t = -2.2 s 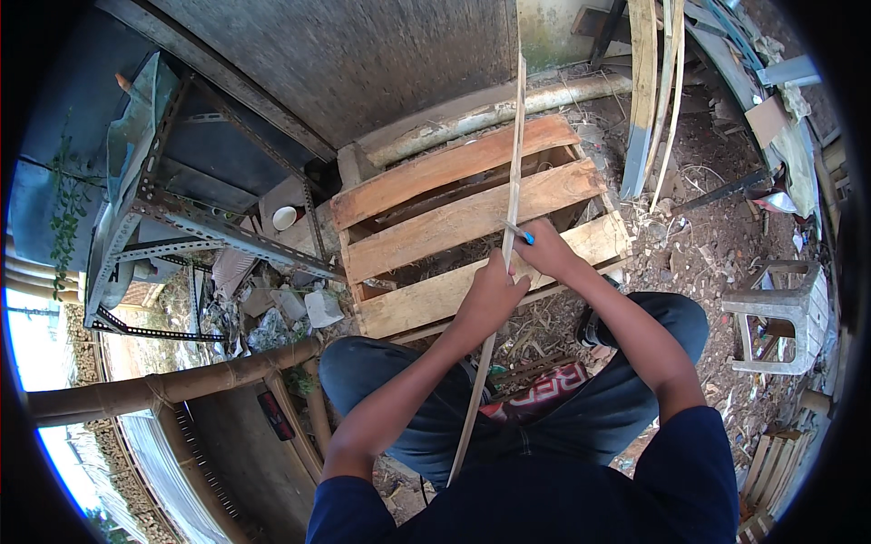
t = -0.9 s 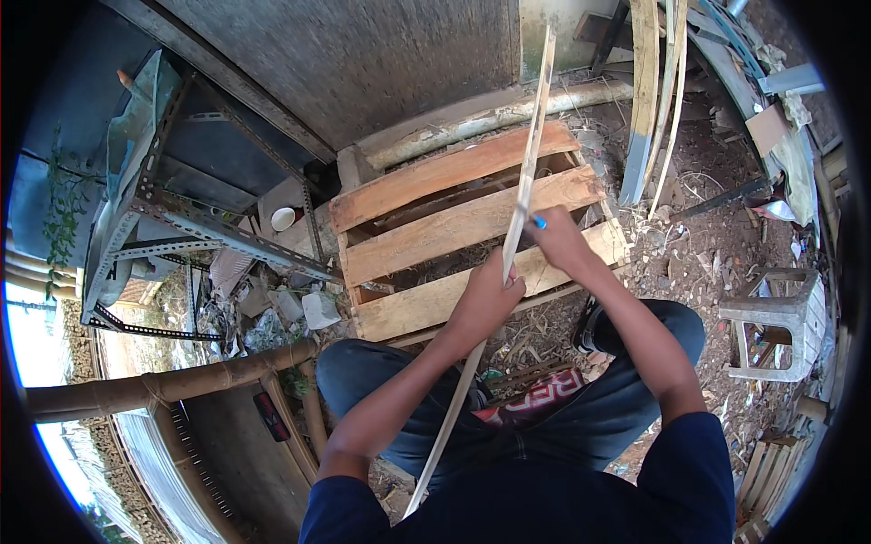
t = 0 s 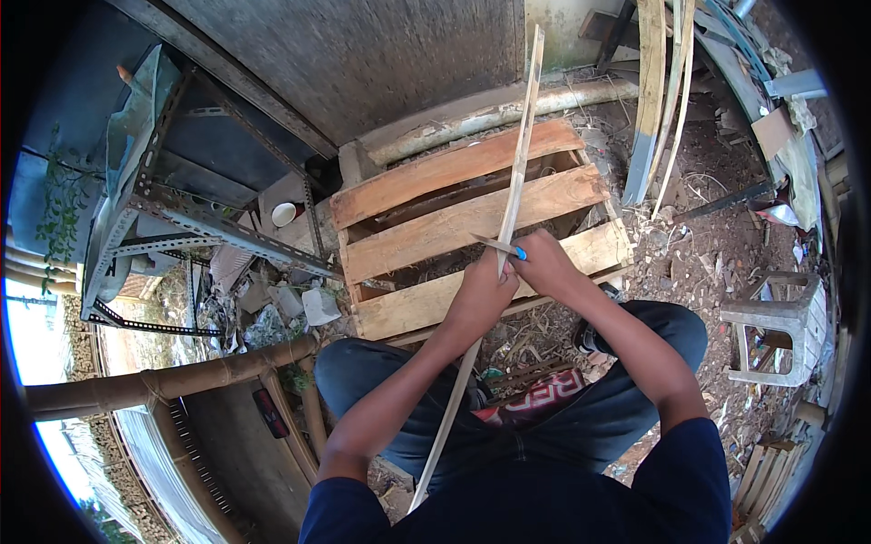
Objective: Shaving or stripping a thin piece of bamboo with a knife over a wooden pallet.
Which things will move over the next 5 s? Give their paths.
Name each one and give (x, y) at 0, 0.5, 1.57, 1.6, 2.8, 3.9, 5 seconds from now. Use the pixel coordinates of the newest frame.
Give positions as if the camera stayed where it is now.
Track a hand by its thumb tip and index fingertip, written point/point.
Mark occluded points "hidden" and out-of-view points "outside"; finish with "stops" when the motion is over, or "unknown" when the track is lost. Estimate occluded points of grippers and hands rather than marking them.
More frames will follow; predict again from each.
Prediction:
long thin bamboo strip: (501, 262) (514, 269) (495, 264) (500, 262) (499, 259) (503, 254) (529, 277)
knife with blue handle: (512, 250) (564, 179) (501, 250) (511, 235) (507, 245) (518, 231) (583, 164)
left hand: (516, 276)/(503, 271) (519, 279)/(506, 274) (508, 276)/(497, 274) (514, 281)/(503, 279) (519, 272)/(504, 266) (519, 275)/(508, 267) (534, 305)/(523, 294)
right hand: (519, 244)/(526, 251) (557, 194)/(561, 208) (513, 249)/(521, 252) (527, 230)/(533, 237) (516, 248)/(522, 252) (531, 219)/(537, 223) (568, 182)/(572, 195)

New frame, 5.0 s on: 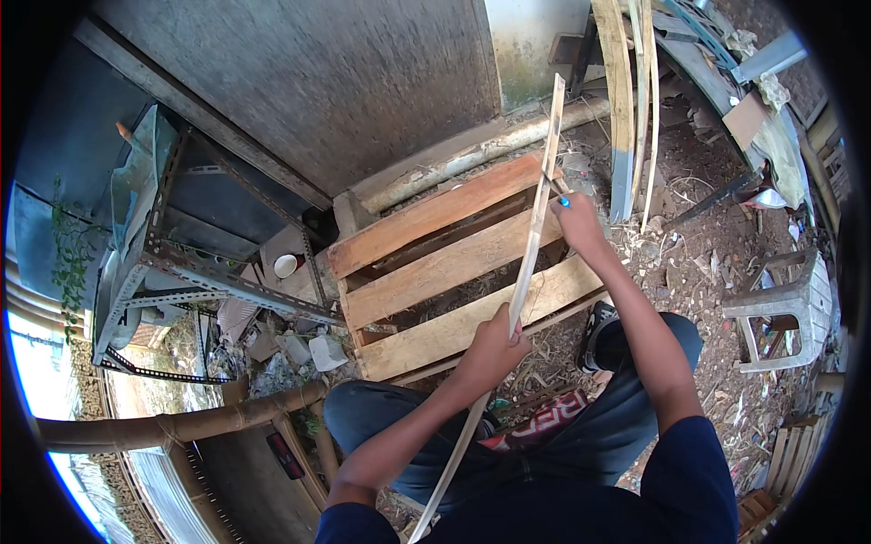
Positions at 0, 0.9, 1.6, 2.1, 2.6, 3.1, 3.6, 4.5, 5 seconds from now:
long thin bamboo strip: (516, 310) (504, 304) (497, 301) stops
knife with blue handle: (559, 194) (538, 216) (509, 263) (510, 265) stops
left hand: (522, 336)/(511, 327) (514, 327)/(504, 318) (510, 323)/(500, 316) stops
right hand: (547, 214)/(552, 225) (531, 227)/(540, 239) (509, 271)/(517, 279) (504, 275)/(516, 280) stops

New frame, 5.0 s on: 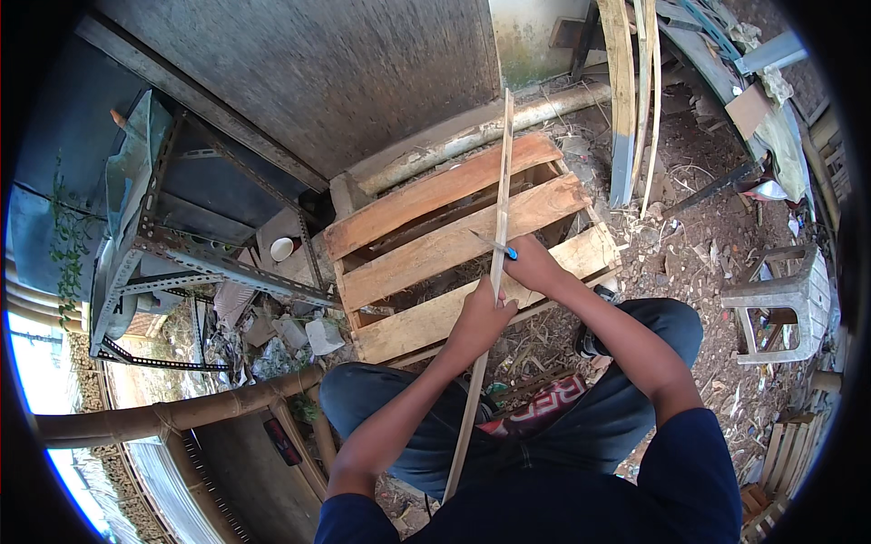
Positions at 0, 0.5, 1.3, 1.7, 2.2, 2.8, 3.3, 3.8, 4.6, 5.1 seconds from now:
knife with blue handle: (505, 250) (504, 250) (503, 252) (504, 252) (504, 253) (504, 252) (503, 254) (502, 253) (511, 232) (503, 249)
right hand: (504, 262)/(510, 264) (502, 262)/(510, 265) (502, 264)/(512, 264) (503, 264)/(512, 264) (503, 264)/(512, 264) (501, 264)/(511, 264) (502, 264)/(511, 263) (502, 263)/(511, 264) (511, 245)/(521, 250) (506, 258)/(515, 261)

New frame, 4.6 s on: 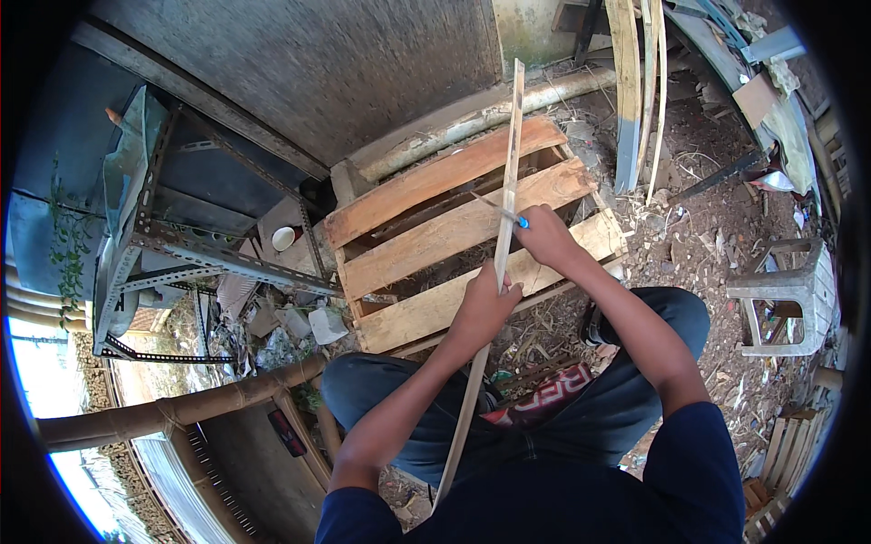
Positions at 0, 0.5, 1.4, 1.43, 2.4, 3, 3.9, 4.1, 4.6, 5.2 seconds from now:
knife with blue handle: (514, 218) (506, 236) (504, 244) (504, 244) (503, 247) stops
right hand: (515, 231)/(525, 236) (510, 245)/(519, 248) (506, 253)/(512, 254) stops

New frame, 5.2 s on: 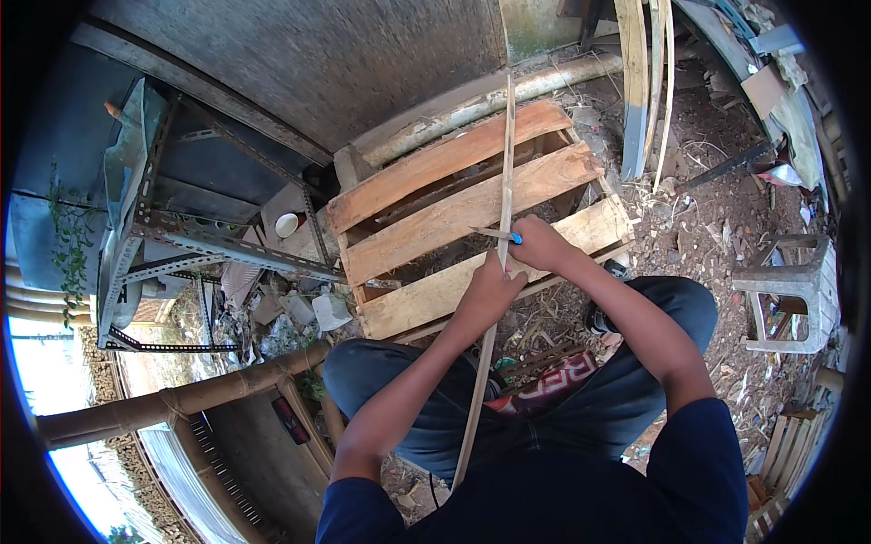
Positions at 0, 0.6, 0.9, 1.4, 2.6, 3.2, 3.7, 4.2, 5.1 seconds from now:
knife with blue handle: (508, 237) (508, 236) (508, 237) (509, 238) (508, 238) (508, 239) (508, 236) (525, 199) (535, 182)
right hand: (510, 244)/(517, 242) (508, 245)/(513, 242) (509, 244)/(514, 242) (511, 246)/(515, 243) (512, 248)/(517, 243) (512, 248)/(516, 244) (512, 250)/(517, 245) (526, 212)/(537, 214) (532, 201)/(539, 209)

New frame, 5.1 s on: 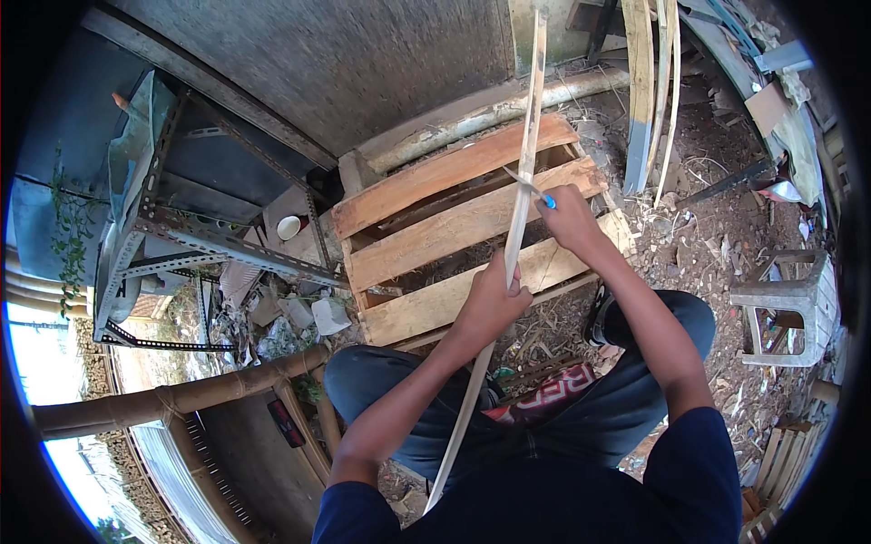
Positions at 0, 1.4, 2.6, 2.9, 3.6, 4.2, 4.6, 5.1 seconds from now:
long thin bamboo strip: (510, 265) (522, 258) (519, 267) (508, 267) (500, 257) (511, 256) (543, 284) (535, 278)
knife with blue handle: (540, 196) (552, 177) (581, 165) (532, 207) (518, 240) (562, 198) (599, 153) (606, 146)
left hand: (522, 288)/(511, 274) (538, 270)/(534, 271) (531, 294)/(519, 285) (521, 292)/(511, 284) (513, 275)/(500, 270) (536, 281)/(520, 273) (547, 317)/(540, 304) (531, 309)/(520, 298)
right hand: (537, 214)/(543, 222) (528, 187)/(526, 210) (567, 178)/(575, 195) (535, 212)/(546, 223) (525, 231)/(528, 233) (560, 206)/(569, 212) (590, 159)/(601, 173) (594, 160)/(599, 172)

